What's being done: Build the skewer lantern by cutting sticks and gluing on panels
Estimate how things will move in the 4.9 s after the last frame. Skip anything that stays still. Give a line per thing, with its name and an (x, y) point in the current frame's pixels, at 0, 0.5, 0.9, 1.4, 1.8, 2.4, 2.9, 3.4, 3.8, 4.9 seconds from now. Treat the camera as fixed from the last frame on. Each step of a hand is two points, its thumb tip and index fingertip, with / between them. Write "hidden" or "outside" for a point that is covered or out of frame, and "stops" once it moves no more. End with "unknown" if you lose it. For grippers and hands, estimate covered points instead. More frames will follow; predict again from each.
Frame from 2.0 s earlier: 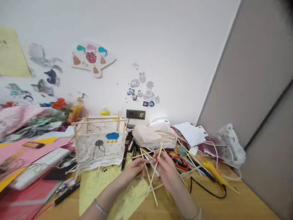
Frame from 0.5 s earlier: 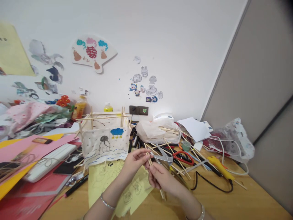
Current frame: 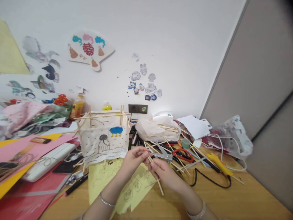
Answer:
red and yellow handled scissors: (174, 160) (174, 160) (174, 160) (174, 160) (174, 160) (174, 160) (171, 159) (173, 157) (179, 153) (178, 164)
long wooden skewer: (156, 173) (162, 159) (169, 151) (169, 152) (168, 151) (162, 150) (152, 137) (151, 136) (153, 127) (176, 142)
short wooden stick: (150, 159) (151, 159) (154, 156) (153, 159) (153, 157) (153, 159) (145, 147) (143, 146) (142, 138) (160, 150)
left hand: (150, 152)/(149, 152) (150, 158)/(147, 167) (155, 155)/(150, 163) (154, 157)/(154, 165) (157, 161)/(153, 161) (156, 159)/(151, 169) (146, 150)/(143, 159) (144, 148)/(141, 159) (143, 139)/(138, 150) (165, 151)/(151, 161)
right hand: (150, 161)/(151, 171) (162, 157)/(160, 159) (157, 151)/(154, 154) (157, 152)/(156, 156) (160, 150)/(158, 156) (160, 152)/(159, 154) (172, 169)/(167, 157) (173, 166)/(174, 150) (178, 163)/(175, 144) (168, 180)/(163, 153)

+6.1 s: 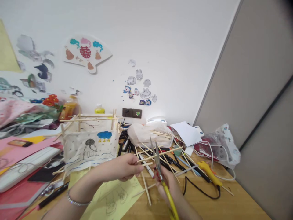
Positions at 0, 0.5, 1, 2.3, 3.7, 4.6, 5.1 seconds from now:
red and yellow handled scissors: (161, 177) (160, 172) (155, 181) (151, 172) (150, 171) (154, 165) (154, 165)
long wooden skewer: (164, 153) (162, 151) (157, 154) (162, 158) (149, 171) (159, 142) (158, 143)
short wooden stick: (146, 164) (134, 170) hidden hidden hidden hidden hidden
left hand: (149, 168)/(133, 173) (129, 166)/(127, 170) (144, 159)/(142, 175) (132, 143)/(145, 138) (121, 130)/(134, 140) (145, 148)/(148, 149) (145, 148)/(147, 151)
right hand: (154, 182)/(151, 169) (153, 178)/(150, 169) (151, 189)/(144, 172) (152, 182)/(149, 159) (150, 176)/(152, 165) (151, 168)/(147, 162) (151, 168)/(147, 162)

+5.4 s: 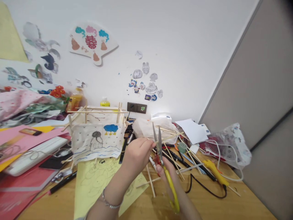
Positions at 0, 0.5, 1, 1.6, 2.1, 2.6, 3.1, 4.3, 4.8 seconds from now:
red and yellow handled scissors: (162, 161) (157, 165) (157, 165) (168, 164) (167, 166) (170, 168) (168, 169) (162, 171) (169, 164)
long wooden skewer: (166, 139) (168, 152) (164, 149) (170, 136) (170, 138) (172, 141) (170, 142) (176, 158) (173, 140)
left hand: (153, 144)/(154, 146) (128, 125)/(149, 127) (127, 125)/(145, 137) (156, 146)/(155, 146) (154, 148)/(149, 156) (153, 148)/(148, 157) (152, 149)/(145, 157) (143, 124)/(157, 136) (156, 145)/(156, 145)
right hand: (155, 164)/(153, 161) (150, 167)/(156, 155) (157, 168)/(158, 162) (156, 164)/(155, 158) (156, 164)/(159, 149) (161, 171)/(156, 152) (158, 169)/(153, 155) (154, 170)/(157, 155) (156, 164)/(157, 150)

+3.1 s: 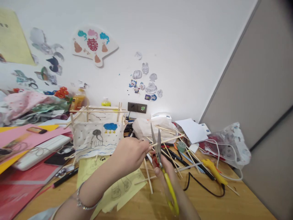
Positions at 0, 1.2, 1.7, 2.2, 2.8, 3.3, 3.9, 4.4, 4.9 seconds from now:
red and yellow handled scissors: (161, 164) (156, 167) (164, 161) (163, 161) (163, 162) (172, 160) stops
long wooden skewer: (167, 140) (172, 155) (170, 138) (168, 140) (169, 140) (155, 127) (157, 151) (154, 156) (153, 157)
left hand: (149, 147)/(142, 155) (139, 122)/(153, 134) (153, 143)/(154, 143) (151, 144)/(152, 149) (150, 144)/(149, 149) (140, 136)/(142, 139) (140, 150)/(142, 152) (145, 156)/(146, 157) (144, 155)/(144, 161)
right hand: (154, 166)/(151, 153) (151, 167)/(154, 153) (153, 162)/(155, 148) (155, 163)/(154, 149) (153, 164)/(153, 152) (170, 163)/(170, 151) (168, 152)/(167, 150) (152, 156)/(152, 161) (153, 155)/(151, 161)

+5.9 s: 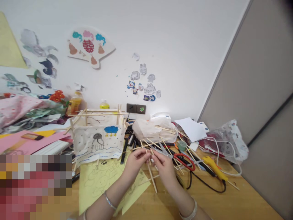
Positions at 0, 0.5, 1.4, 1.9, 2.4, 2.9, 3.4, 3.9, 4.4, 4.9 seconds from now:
red and yellow handled scissors: (176, 161) (176, 161) (176, 161) (176, 161) (176, 161) (176, 161) (176, 161) (176, 161) (170, 161) (171, 158)
long wooden skewer: (154, 157) (153, 160) (154, 167) (153, 167) (154, 167) (154, 167) (150, 164) (151, 161) (144, 144) (141, 139)
short wooden skewer piece: (148, 155) (148, 155) (150, 158) (149, 158) (150, 158) (150, 159) (146, 162) (147, 161) (141, 148) (138, 144)
left hand: (152, 154)/(151, 154) (153, 153)/(151, 160) (152, 154)/(152, 158) (151, 153)/(149, 159) (152, 154)/(150, 159) (153, 154)/(150, 161) (150, 160)/(147, 163) (150, 161)/(147, 169) (143, 147)/(142, 155) (139, 144)/(137, 152)
right hand: (152, 156)/(148, 150) (150, 160)/(147, 148) (149, 161)/(147, 170) (149, 161)/(148, 170) (150, 162)/(150, 171) (149, 162)/(150, 172) (150, 165)/(153, 175) (156, 157)/(155, 157) (175, 167)/(170, 151) (171, 164)/(171, 148)

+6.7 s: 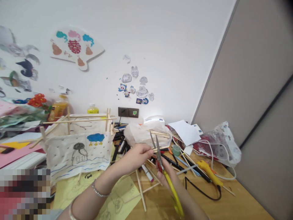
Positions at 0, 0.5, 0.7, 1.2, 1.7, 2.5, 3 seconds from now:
red and yellow handled scissors: (162, 166) (165, 165) (163, 165) (161, 168) (162, 167) (153, 171) (143, 168)
long wooden skewer: (158, 149) (158, 149) (157, 148) (160, 150) (161, 150) (158, 151) (144, 153)
short wooden skewer piece: (152, 150) (149, 151) (138, 152) hidden hidden hidden hidden
left hand: (156, 152)/(151, 160) (152, 155)/(151, 161) (140, 163)/(138, 167) (154, 151)/(153, 156) (153, 153)/(152, 158) (142, 126)/(150, 127) (117, 123)/(140, 129)
right hand: (155, 173)/(153, 157) (155, 168)/(155, 161) (154, 168)/(155, 161) (154, 171)/(153, 160) (155, 171)/(153, 157) (146, 169)/(151, 154) (140, 175)/(157, 150)

